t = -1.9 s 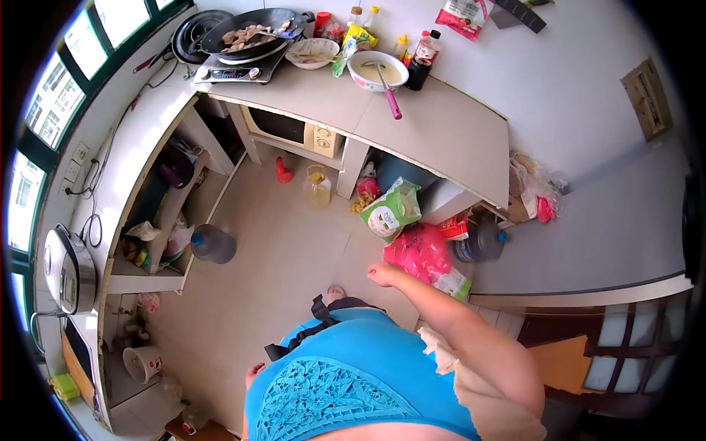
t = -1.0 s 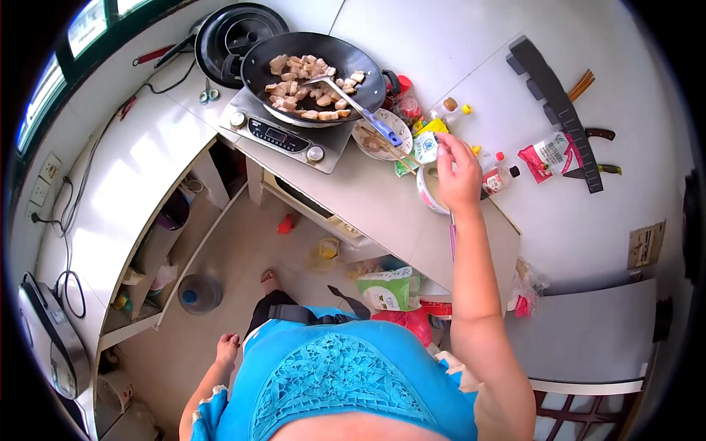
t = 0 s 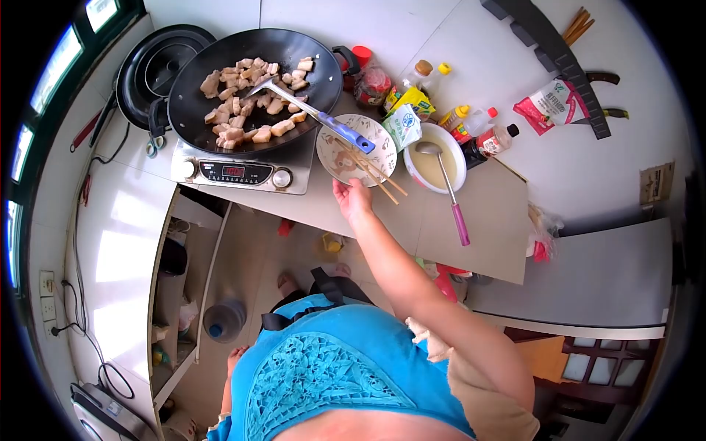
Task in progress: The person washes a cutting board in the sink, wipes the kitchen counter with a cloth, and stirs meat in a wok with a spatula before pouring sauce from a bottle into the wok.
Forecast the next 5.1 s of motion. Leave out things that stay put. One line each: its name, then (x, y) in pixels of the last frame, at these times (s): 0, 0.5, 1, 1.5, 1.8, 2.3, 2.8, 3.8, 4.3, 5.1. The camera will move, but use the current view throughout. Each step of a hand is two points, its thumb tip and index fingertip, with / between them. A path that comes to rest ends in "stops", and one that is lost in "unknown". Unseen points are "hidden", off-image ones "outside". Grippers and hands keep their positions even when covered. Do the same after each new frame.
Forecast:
metal spatula with blue handle: (309, 110) (309, 110) (287, 96) (332, 99) (284, 110) (275, 103) (312, 62) (265, 99) (302, 106) (280, 65)
chunks of pork: (254, 101) (254, 101) (254, 101) (245, 102) (234, 112) (236, 97) (241, 95) (232, 111) (226, 114) (227, 101)
left hand: (244, 349)/(247, 348) (240, 335)/(244, 334) (242, 339)/(247, 338) (244, 341)/(248, 340) (239, 338)/(242, 338) (238, 337)/(242, 336) (248, 354)/(251, 353) (234, 334)/(237, 332) (241, 336)/(244, 336) (254, 359)/(256, 359)
right hand: (350, 179)/(347, 175) (373, 197)/(371, 203) (334, 130)/(339, 116) (362, 113)/(364, 124) (333, 144)/(342, 143) (311, 118)/(322, 109) (340, 58)/(341, 68) (317, 113)/(317, 99) (380, 110)/(367, 89) (304, 48)/(312, 56)

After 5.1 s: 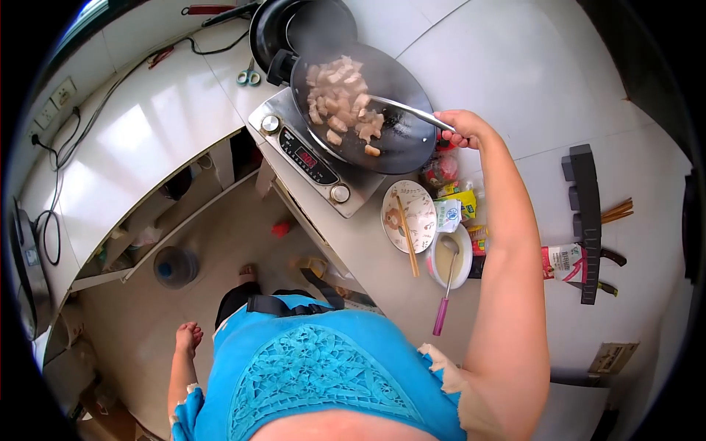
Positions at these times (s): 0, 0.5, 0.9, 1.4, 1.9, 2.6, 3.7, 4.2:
metal spatula with blue handle: (404, 108) (412, 146) (391, 121) (406, 156) (439, 126) (413, 136) (387, 122) (418, 123)
chunks of pork: (341, 99) (343, 117) (349, 106) (345, 106) (345, 106) (350, 119) (358, 93) (354, 95)
left hand: (193, 322)/(195, 323) (197, 295)/(201, 295) (195, 295)/(199, 295) (193, 306)/(196, 307) (197, 289)/(202, 289) (197, 287)/(201, 288) (194, 283)/(198, 284) (191, 305)/(194, 305)
right hand: (437, 114)/(436, 124) (474, 196)/(471, 174) (427, 152)/(427, 140) (435, 184)/(430, 186) (457, 158)/(456, 155) (458, 191)/(457, 169) (429, 162)/(432, 156) (442, 152)/(437, 154)

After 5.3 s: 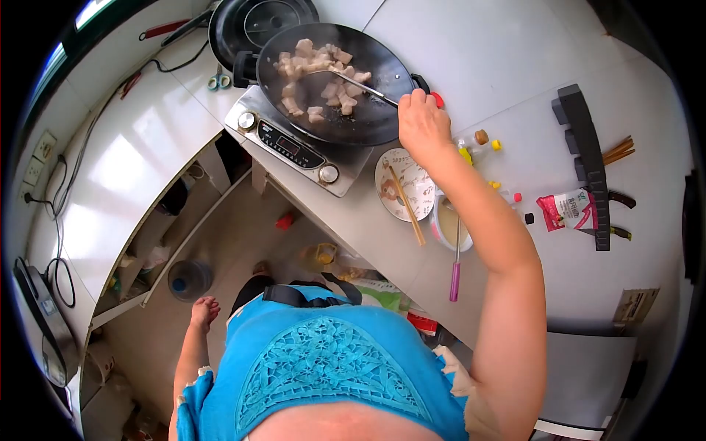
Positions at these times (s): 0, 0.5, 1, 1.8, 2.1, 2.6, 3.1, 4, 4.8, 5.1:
metal spatula with blue handle: (357, 85) (409, 118) (371, 103) (367, 99) (366, 99) (360, 92) (376, 118) (409, 95) (356, 81) (332, 70)
chunks of pork: (320, 77) (312, 83) (306, 78) (307, 77) (308, 76) (311, 78) (314, 81) (323, 81) (302, 92) (310, 75)
right hand: (410, 108)/(409, 105) (467, 103)/(468, 106) (415, 80)/(423, 79) (413, 80)/(420, 80) (414, 88)/(423, 87) (400, 88)/(410, 87) (434, 109)/(435, 105) (454, 103)/(461, 105) (447, 89)/(447, 94) (370, 72)/(373, 78)

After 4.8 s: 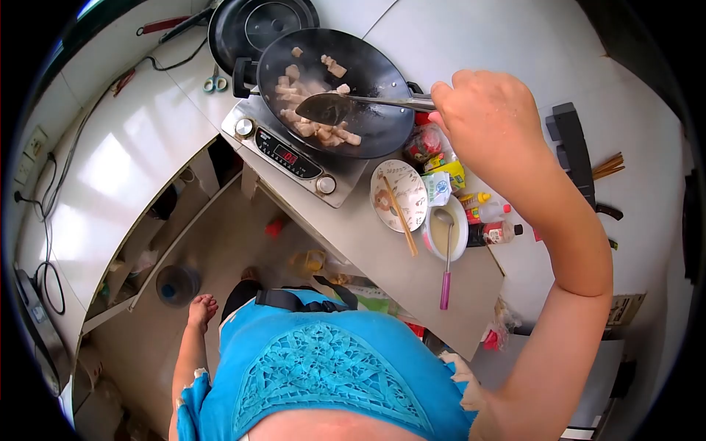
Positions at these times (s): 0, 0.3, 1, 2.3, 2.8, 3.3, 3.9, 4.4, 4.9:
metal spatula with blue handle: (370, 100) (340, 83) (363, 65) (402, 130) (373, 105) (406, 99) (377, 101) (348, 93) (381, 129)
chunks of pork: (314, 107) (317, 86) (316, 85) (331, 104) (320, 93) (322, 95) (326, 111) (321, 92) (322, 97)
left hand: (208, 297)/(211, 296) (197, 305)/(201, 305) (190, 315)/(194, 315) (200, 292)/(203, 293) (198, 284)/(201, 284) (210, 308)/(213, 307) (203, 299)/(206, 299) (194, 300)/(197, 300) (198, 297)/(202, 297)
right hand: (459, 115)/(458, 120) (378, 87)/(381, 94) (409, 75)/(420, 75) (468, 180)/(459, 158) (427, 129)/(424, 118) (450, 101)/(460, 109) (444, 129)/(443, 122) (385, 113)/(384, 102) (464, 182)/(449, 153)

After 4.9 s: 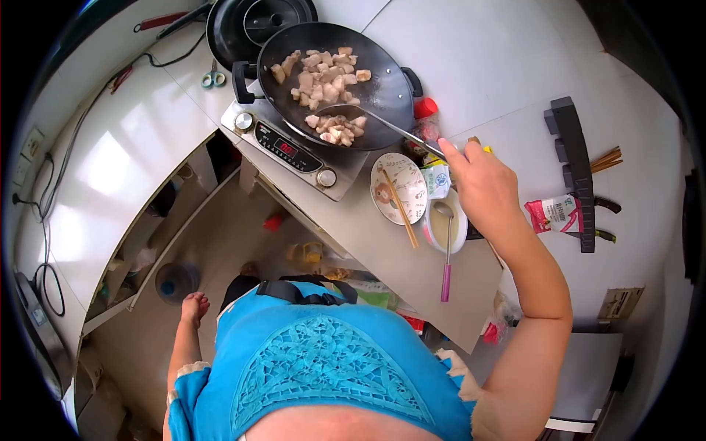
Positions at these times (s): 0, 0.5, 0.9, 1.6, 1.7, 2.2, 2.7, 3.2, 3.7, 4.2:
metal spatula with blue handle: (384, 121) (368, 91) (403, 110) (424, 78) (403, 78) (380, 79) (356, 87) (378, 137) (383, 137) (393, 132)
chunks of pork: (324, 89) (324, 74) (322, 79) (316, 83) (314, 83) (329, 97) (323, 92) (333, 88) (333, 85) (345, 85)
left hand: (199, 294)/(202, 294) (201, 292)/(205, 293) (210, 305)/(212, 305) (215, 294)/(218, 293) (213, 300)/(216, 299) (206, 304)/(208, 304) (195, 284)/(199, 284) (189, 287)/(192, 287) (190, 292)/(194, 292) (188, 285)/(191, 284)
right hand: (466, 173)/(451, 145) (419, 109)/(419, 104) (452, 104)/(456, 104) (474, 87)/(473, 79) (456, 87)/(457, 81) (453, 81)/(453, 77) (399, 134)/(394, 115) (440, 197)/(426, 166) (430, 193)/(425, 165) (430, 190)/(421, 169)

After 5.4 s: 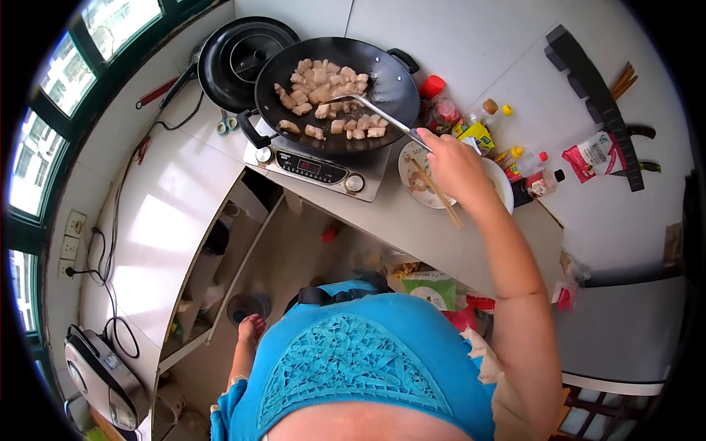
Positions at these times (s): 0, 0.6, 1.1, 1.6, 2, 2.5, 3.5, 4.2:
metal spatula with blue handle: (381, 112) (356, 124) (365, 117) (389, 119) (369, 110) (377, 110) (380, 106) (377, 90)
right hand: (434, 156)/(423, 134) (419, 157)/(409, 138) (417, 156)/(407, 140) (446, 147)/(437, 130) (414, 153)/(408, 134) (430, 143)/(421, 123) (438, 137)/(432, 121) (418, 123)/(410, 104)

